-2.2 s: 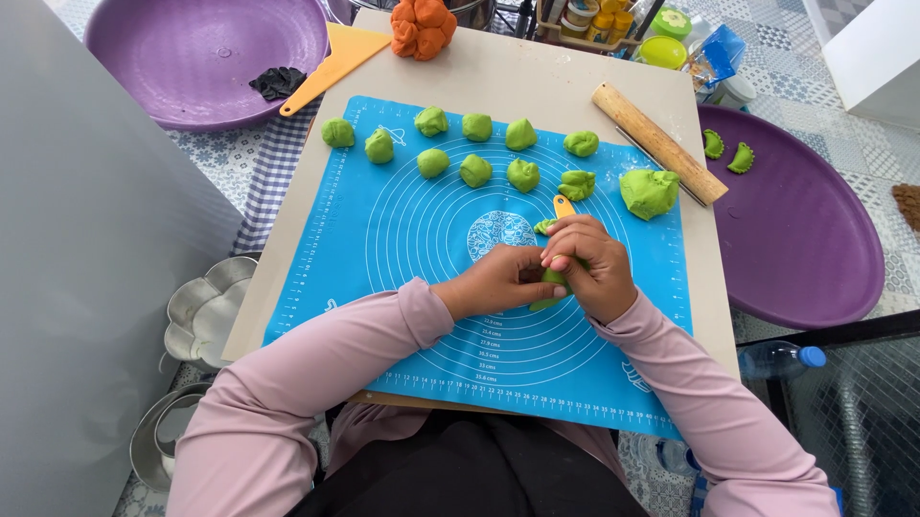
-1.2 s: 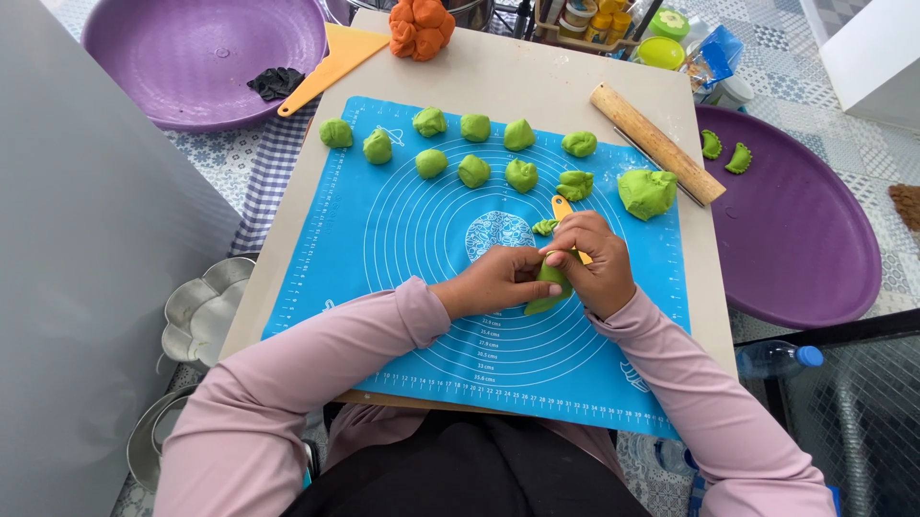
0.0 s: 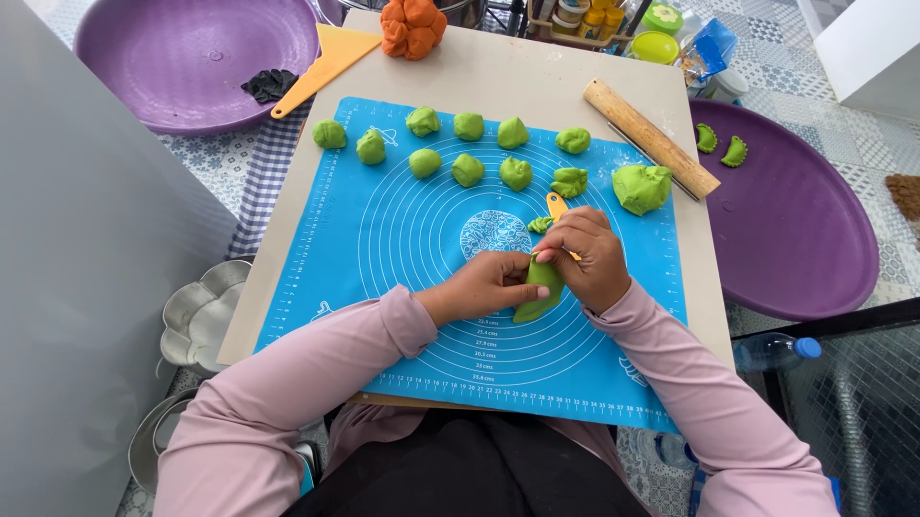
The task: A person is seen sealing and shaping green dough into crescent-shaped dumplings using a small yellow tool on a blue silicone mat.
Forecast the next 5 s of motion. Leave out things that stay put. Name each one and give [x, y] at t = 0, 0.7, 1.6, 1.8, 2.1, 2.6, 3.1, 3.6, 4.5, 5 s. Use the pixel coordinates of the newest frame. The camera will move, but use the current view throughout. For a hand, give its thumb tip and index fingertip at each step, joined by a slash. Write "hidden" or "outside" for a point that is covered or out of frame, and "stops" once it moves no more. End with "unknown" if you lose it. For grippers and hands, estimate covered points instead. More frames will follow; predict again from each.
green dough dumpling: [542, 290] [542, 291] [534, 260] [532, 261] [528, 253] [524, 248] [521, 238] [513, 228] [546, 321] [543, 280]
left hand: [540, 292]/[545, 281] [541, 293]/[546, 279] [539, 274]/[540, 250] [544, 282]/[546, 258] [536, 270]/[538, 258] [535, 265]/[538, 252] [533, 252]/[534, 242] [523, 238]/[524, 228] [559, 327]/[555, 324] [547, 287]/[550, 285]
right hand: [533, 252]/[535, 250] [530, 259]/[532, 252] [543, 234]/[540, 235] [542, 238]/[540, 243] [545, 232]/[537, 223] [550, 230]/[536, 223] [551, 223]/[539, 230] [544, 227]/[539, 238] [522, 275]/[520, 273] [566, 231]/[536, 235]

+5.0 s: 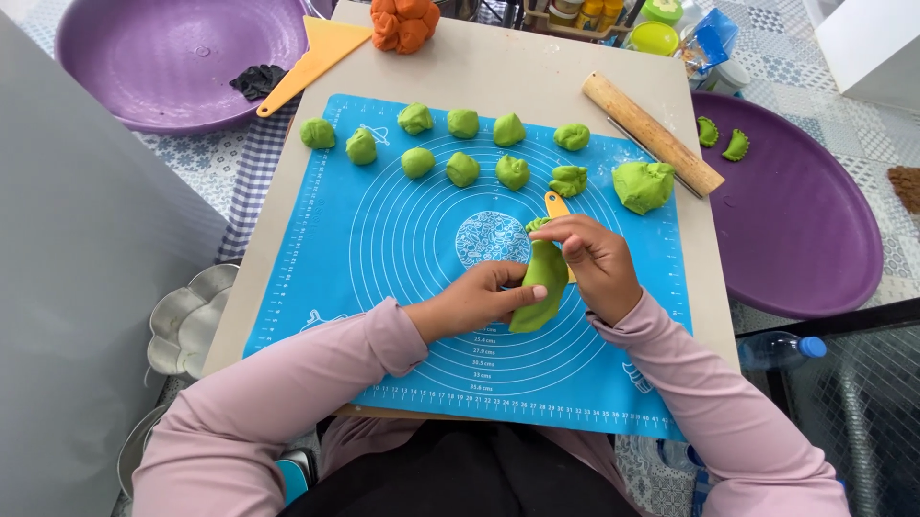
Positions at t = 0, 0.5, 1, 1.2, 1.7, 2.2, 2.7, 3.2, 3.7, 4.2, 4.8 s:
left hand: [546, 293]/[549, 289] [540, 293]/[544, 285] [542, 294]/[546, 286] [541, 295]/[546, 283] [542, 290]/[547, 278] [543, 292]/[547, 276] [542, 295]/[548, 274] [542, 293]/[547, 274] [540, 289]/[544, 268] [538, 288]/[543, 268] [537, 298]/[524, 229]
right hand: [566, 235]/[535, 239] [539, 250]/[530, 238] [540, 246]/[538, 252] [541, 242]/[537, 247] [544, 242]/[548, 235] [544, 247]/[546, 235] [542, 252]/[536, 246] [548, 241]/[535, 252] [552, 235]/[543, 224] [550, 243]/[553, 241] [542, 243]/[538, 247]

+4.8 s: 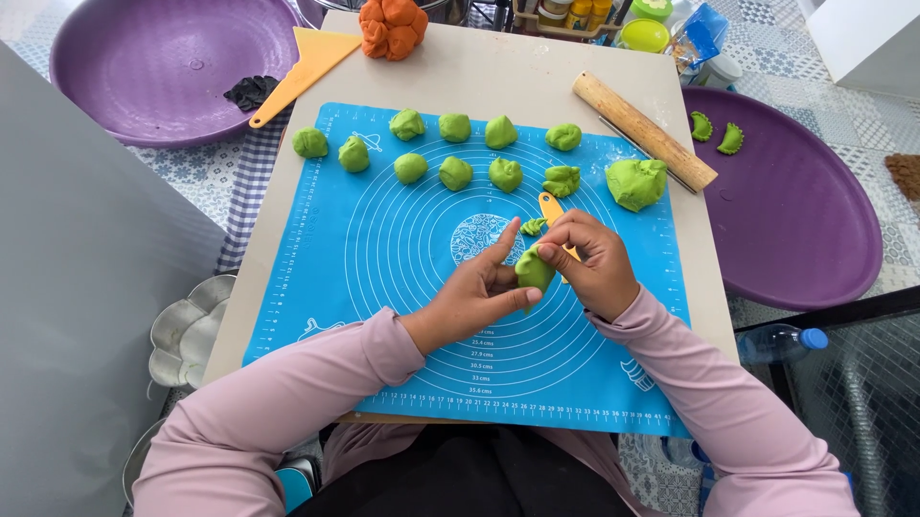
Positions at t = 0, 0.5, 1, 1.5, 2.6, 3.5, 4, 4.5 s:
green dough dumpling: [533, 273] [529, 274] [525, 269] [524, 271] [524, 267] [519, 259] stops
left hand: [533, 298]/[518, 230] [535, 290]/[540, 279] [537, 279]/[542, 273] [534, 281]/[539, 267] [527, 288]/[518, 230] [528, 272]/[530, 253] [530, 272]/[533, 250] [521, 279]/[515, 231]

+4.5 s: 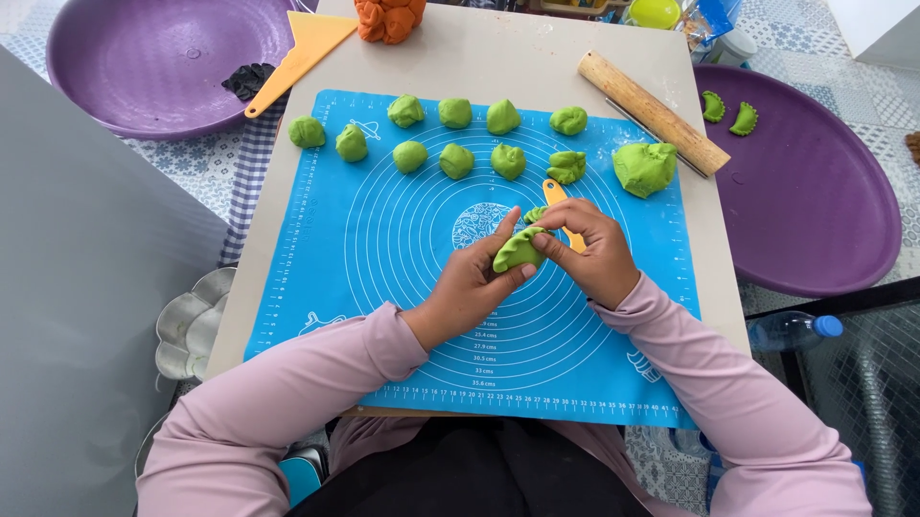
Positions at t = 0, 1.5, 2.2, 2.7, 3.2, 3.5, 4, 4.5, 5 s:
left hand: [525, 270]/[518, 221] [530, 261]/[532, 237] [532, 271]/[532, 233] [536, 271]/[537, 233] [523, 255]/[525, 222] [525, 261]/[525, 222] [531, 269]/[529, 220] [532, 270]/[532, 237] [532, 264]/[531, 234]

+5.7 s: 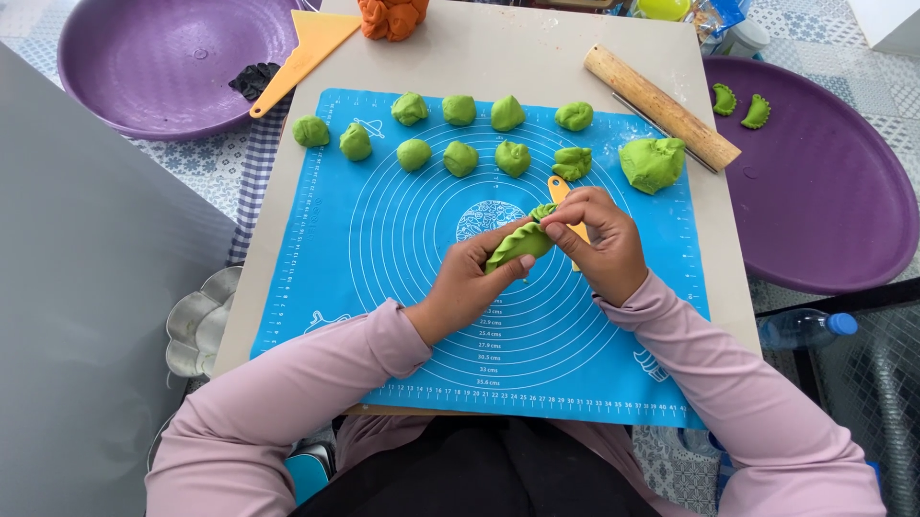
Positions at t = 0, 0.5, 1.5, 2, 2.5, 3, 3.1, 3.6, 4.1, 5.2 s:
left hand: [530, 260]/[529, 223] [529, 263]/[528, 218] [538, 275]/[538, 244] [534, 262]/[535, 233] [535, 265]/[534, 230] [529, 267]/[528, 231] stops

